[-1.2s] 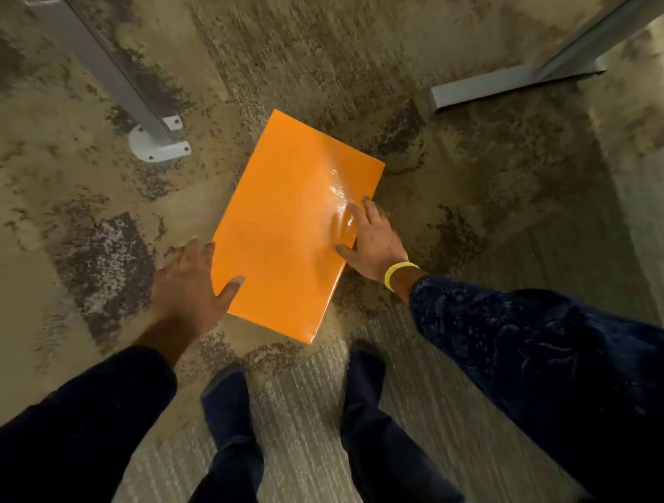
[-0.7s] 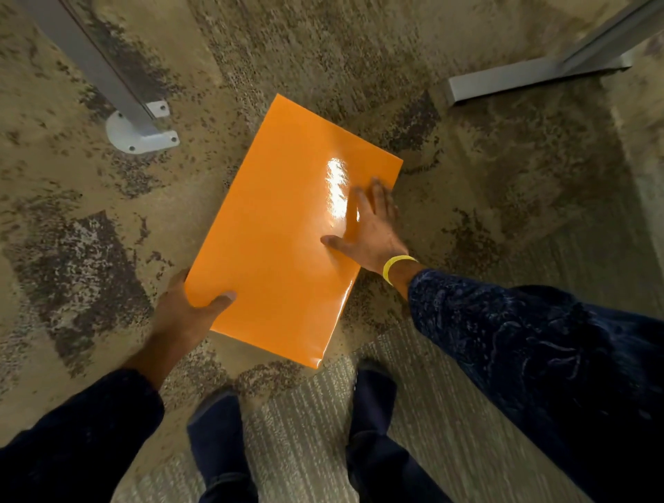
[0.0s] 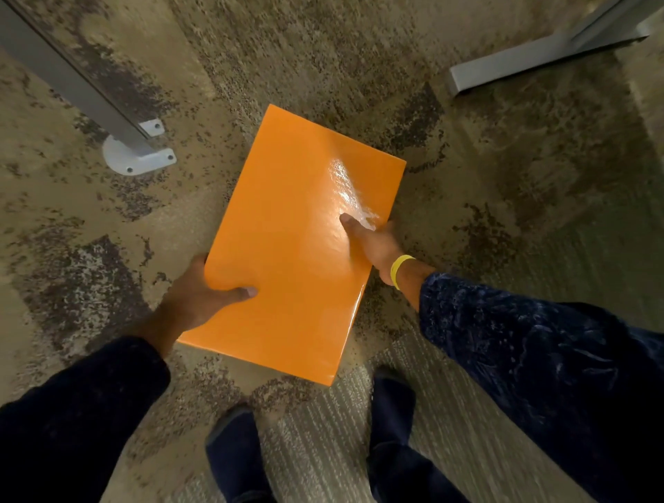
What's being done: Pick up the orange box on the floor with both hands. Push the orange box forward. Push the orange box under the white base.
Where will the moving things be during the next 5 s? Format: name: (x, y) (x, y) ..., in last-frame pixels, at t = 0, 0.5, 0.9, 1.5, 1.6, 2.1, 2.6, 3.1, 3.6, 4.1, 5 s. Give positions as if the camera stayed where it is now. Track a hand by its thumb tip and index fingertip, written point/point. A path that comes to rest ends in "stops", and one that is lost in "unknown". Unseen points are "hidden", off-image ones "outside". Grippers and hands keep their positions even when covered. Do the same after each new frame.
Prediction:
orange box: (296, 244) (310, 249) (402, 240) (497, 189) (505, 178) (519, 155) (533, 144) (555, 140) (555, 140) (555, 140) (549, 140)
left hand: (255, 291)/(224, 256) (278, 282)/(241, 241) (359, 266)/(327, 217) (461, 193)/(429, 159) (465, 184)/(438, 151) (489, 144)/(478, 113) (496, 138)/(488, 106) (491, 158)/(502, 105) (491, 194)/(497, 134) (483, 195)/(494, 138) (435, 199)/(489, 145)
right hand: (343, 214)/(378, 221) (338, 260)/(379, 253) (436, 258)/(471, 263) (520, 211)/(528, 223) (525, 201)/(536, 218) (535, 177)/(543, 204) (545, 172)/(558, 199) (530, 186)/(582, 182) (482, 214)/(537, 191) (473, 219)/(526, 196) (483, 203)/(546, 214)

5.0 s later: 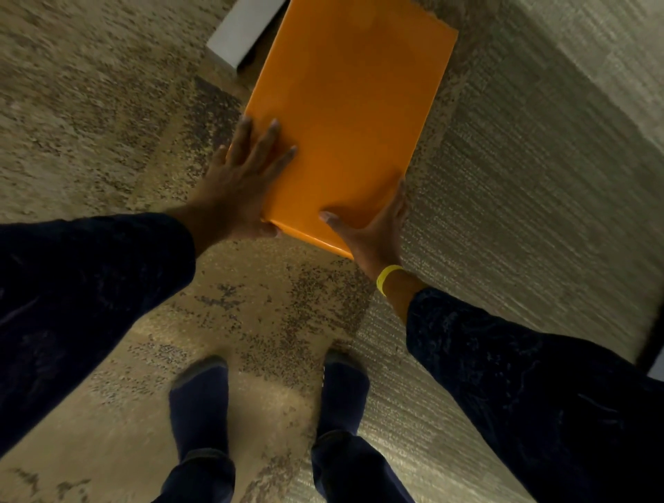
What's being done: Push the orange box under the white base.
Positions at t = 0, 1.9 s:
orange box: (341, 107) (351, 32)
left hand: (274, 238)/(288, 143) (266, 166)/(265, 71)
right hand: (322, 216)/(399, 176) (314, 151)/(365, 103)

